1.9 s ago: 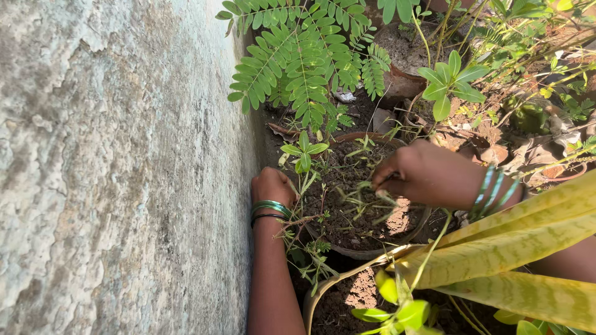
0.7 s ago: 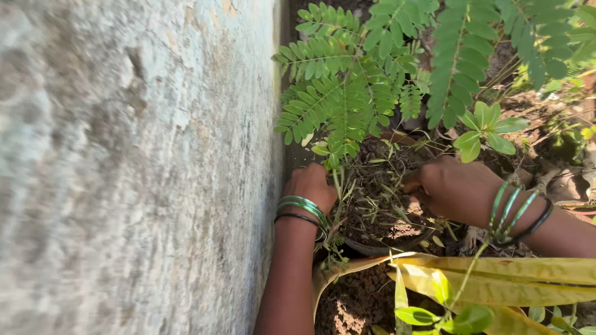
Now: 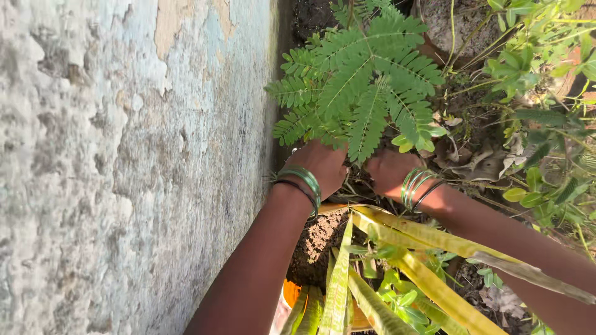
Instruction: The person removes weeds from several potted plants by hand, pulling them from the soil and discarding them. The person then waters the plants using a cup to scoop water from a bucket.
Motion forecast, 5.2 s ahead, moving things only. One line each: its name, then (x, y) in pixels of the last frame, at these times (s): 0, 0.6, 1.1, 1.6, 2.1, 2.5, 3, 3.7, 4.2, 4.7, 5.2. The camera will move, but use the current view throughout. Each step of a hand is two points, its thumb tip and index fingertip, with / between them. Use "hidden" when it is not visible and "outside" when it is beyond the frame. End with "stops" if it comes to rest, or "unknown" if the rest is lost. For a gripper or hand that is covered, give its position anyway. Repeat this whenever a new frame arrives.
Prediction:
left hand: (341, 167)/(340, 152) (354, 151)/(347, 141) (356, 155)/(349, 153) (347, 152)/(348, 140) (346, 153)/(346, 136) (344, 153)/(348, 136) (342, 154)/(347, 137) (344, 157)/(346, 135) (344, 160)/(349, 134) (341, 164)/(344, 136) (348, 166)/(348, 135)
right hand: (385, 175)/(386, 167) (378, 160)/(382, 148) (379, 152)/(381, 141) (381, 151)/(382, 138) (379, 153)/(379, 145) (380, 159)/(379, 156) (375, 165)/(378, 158) (397, 156)/(407, 161) (391, 157)/(396, 157) (411, 166)/(412, 158) (408, 164)/(414, 150)

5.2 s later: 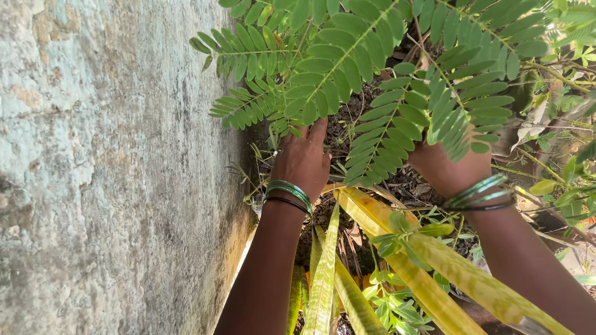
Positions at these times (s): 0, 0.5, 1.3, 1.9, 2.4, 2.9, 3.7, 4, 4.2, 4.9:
left hand: (326, 157)/(322, 116) (317, 166)/(331, 113) (326, 156)/(336, 114) (326, 160)/(323, 125) (311, 168)/(315, 135) (320, 167)/(310, 154) (321, 160)/(312, 156) (323, 161)/(313, 153) (323, 163)/(314, 156) (347, 187)/(343, 161)
right hand: (402, 145)/(409, 125) (404, 144)/(408, 131) (392, 150)/(396, 137) (390, 172)/(387, 154) (390, 175)/(385, 158) (381, 180)/(386, 165) (349, 167)/(351, 154) (373, 161)/(373, 148) (378, 166)/(377, 156) (397, 177)/(393, 153)

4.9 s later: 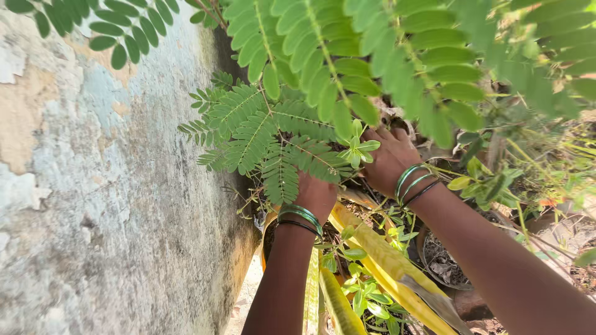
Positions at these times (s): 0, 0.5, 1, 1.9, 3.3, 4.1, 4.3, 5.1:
left hand: (335, 184)/(329, 164) (471, 243)/(386, 159) unknown
right hand: (367, 172)/(362, 153) (497, 256)/(507, 186) unknown

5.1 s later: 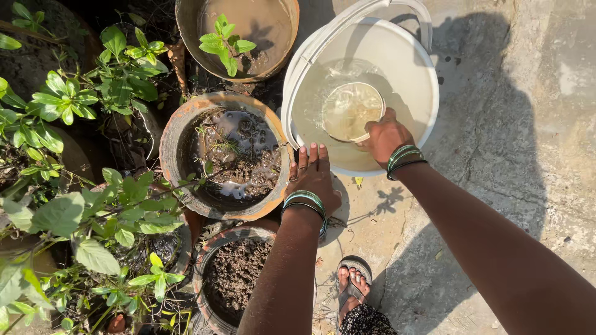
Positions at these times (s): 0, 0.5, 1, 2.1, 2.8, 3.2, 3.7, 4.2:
cream plastic cup: (354, 114) (411, 177) hidden hidden outside outside outside (17, 135)
left hand: (336, 192)/(320, 144) (351, 257)/(330, 195) outside outside outside outside (45, 116)/(49, 101) (80, 114)/(79, 101)
right hand: (364, 145)/(370, 132) (421, 220)/(444, 202) outside unknown

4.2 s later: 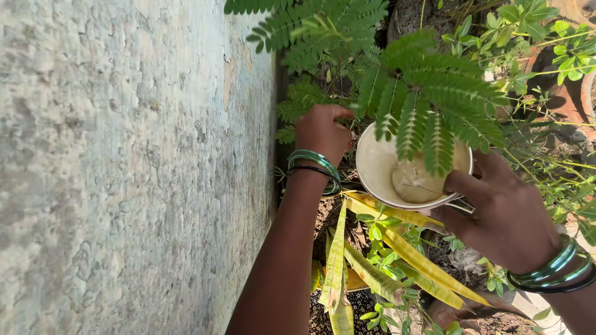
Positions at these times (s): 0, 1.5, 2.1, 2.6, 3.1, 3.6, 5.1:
cream plastic cup: (413, 166) (440, 173) (425, 172) (435, 179) (447, 173) (425, 160) (418, 156)
left hand: (348, 134)/(352, 117) (349, 136)/(349, 144) (353, 143)/(355, 144) (361, 150)/(371, 141) (346, 144)/(341, 130) (361, 143)/(352, 129) (353, 149)/(340, 139)
right hand: (437, 211)/(441, 181) (461, 214)/(470, 190) (450, 212)/(454, 185) (461, 216)/(463, 189) (470, 213)/(477, 182) (449, 201)/(457, 172) (432, 197)/(446, 170)

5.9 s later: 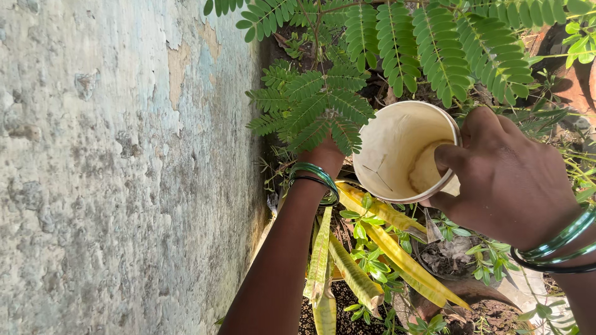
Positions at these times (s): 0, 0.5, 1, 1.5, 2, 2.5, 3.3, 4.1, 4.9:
cream plastic cup: (408, 153) (446, 155) (494, 178) (521, 213) (546, 281) outside outside outside outside
left hand: (333, 142)/(328, 128) (326, 145)/(325, 140) (387, 180)/(375, 170) (522, 223)/(498, 210) outside outside outside outside (581, 305)/(560, 290)
right hand: (438, 203)/(444, 164) (475, 212)/(487, 180) (539, 257)/(568, 238) outside outside outside outside outside (561, 322)/(541, 295)

